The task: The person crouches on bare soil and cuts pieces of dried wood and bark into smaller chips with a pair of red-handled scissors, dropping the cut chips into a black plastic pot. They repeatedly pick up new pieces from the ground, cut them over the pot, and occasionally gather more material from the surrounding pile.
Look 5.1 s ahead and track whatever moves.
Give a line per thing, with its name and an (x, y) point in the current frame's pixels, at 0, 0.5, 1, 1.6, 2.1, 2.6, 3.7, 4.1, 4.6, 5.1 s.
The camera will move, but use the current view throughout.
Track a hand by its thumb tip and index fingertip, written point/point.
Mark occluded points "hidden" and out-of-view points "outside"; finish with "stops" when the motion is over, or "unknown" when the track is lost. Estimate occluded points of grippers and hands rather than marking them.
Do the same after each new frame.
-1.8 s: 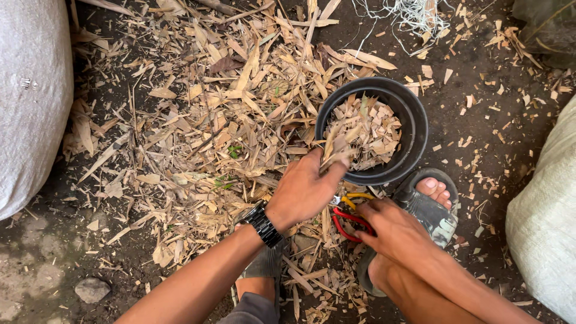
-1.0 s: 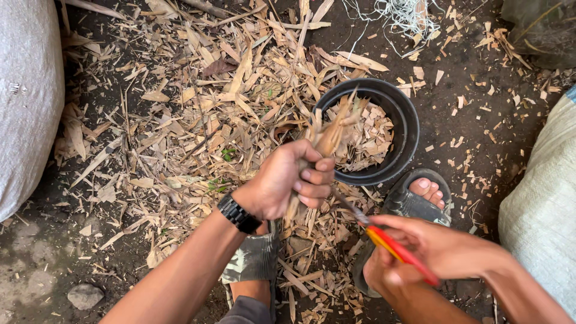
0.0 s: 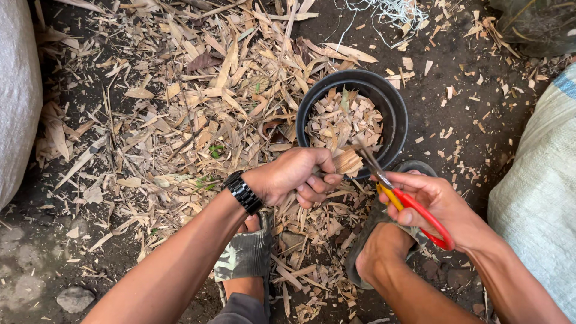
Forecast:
red and yellow handled scissors: (394, 192) (395, 187) (389, 194) (391, 190) (388, 197) (392, 190) (382, 195) (381, 198) stops
bunch of dried leaves and bark strips: (344, 163) (349, 165) (347, 167) (355, 171) (347, 166) (341, 160) (344, 158) (341, 144) (342, 153) (346, 164)
left hand: (331, 170)/(321, 178) (336, 169)/(324, 176) (343, 173)/(336, 180) (343, 176)/(337, 179) (338, 179)/(335, 178) (343, 157)/(346, 172) (341, 162)/(337, 172) (328, 155)/(334, 164) (334, 155)/(338, 161) (342, 169)/(341, 173)
right hand: (394, 216)/(383, 177) (391, 211)/(379, 172) (385, 222)/(375, 177) (383, 216)/(375, 182) (381, 227)/(372, 181) (385, 211)/(378, 178) (374, 213)/(368, 189) (375, 219)/(371, 185) (371, 217)/(368, 192) (370, 223)/(371, 187)

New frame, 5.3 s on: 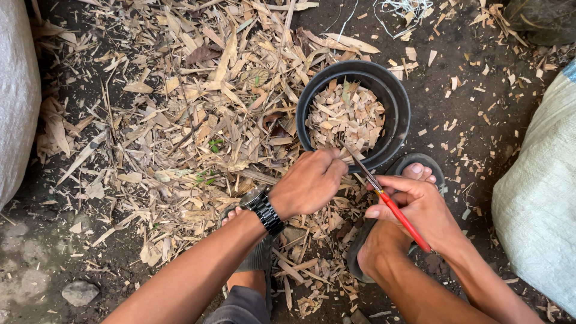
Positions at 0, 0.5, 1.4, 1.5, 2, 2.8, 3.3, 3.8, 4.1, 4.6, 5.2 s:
red and yellow handled scissors: (383, 194) (383, 196) (383, 189) (381, 194) (381, 193) (382, 193) (382, 200) (389, 188) (385, 197) (385, 199) (405, 178)
bunch of dried leaves and bark strips: (344, 155) (344, 148) (332, 134) (339, 138) (346, 152) (339, 147) (348, 159) (337, 150) (347, 159) (342, 166) hidden
left hand: (339, 163)/(335, 176) (340, 153)/(350, 171) (329, 143)/(331, 151) (335, 148)/(336, 159) (339, 158)/(345, 169) (335, 152)/(346, 165) (340, 164)/(348, 180) (335, 149)/(344, 160) (347, 162)/(351, 174) (350, 169)/(349, 186) (316, 116)/(301, 74)
right hand: (372, 213)/(371, 187) (372, 223)/(374, 179) (372, 208)/(369, 185) (371, 215)/(368, 183) (370, 209)/(368, 187) (372, 215)/(368, 189) (364, 221)/(373, 189) (381, 211)/(377, 185) (370, 226)/(375, 181) (369, 224)/(381, 187) (388, 183)/(387, 181)

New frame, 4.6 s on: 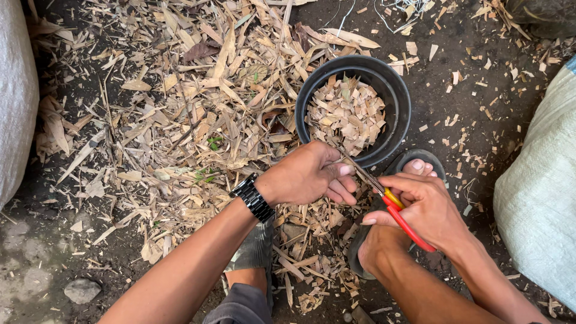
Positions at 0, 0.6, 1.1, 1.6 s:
red and yellow handled scissors: (385, 195) (406, 174) (406, 175) (400, 177)
black plastic pot of chips: (353, 111) (353, 111) (350, 127) (348, 131)
left hand: (350, 165)/(349, 182) (315, 112)/(299, 69) (302, 154)/(291, 113) (312, 147)/(298, 126)
right hand: (369, 220)/(382, 183) (388, 180)/(388, 177) (393, 182)/(388, 173) (385, 183)/(385, 167)

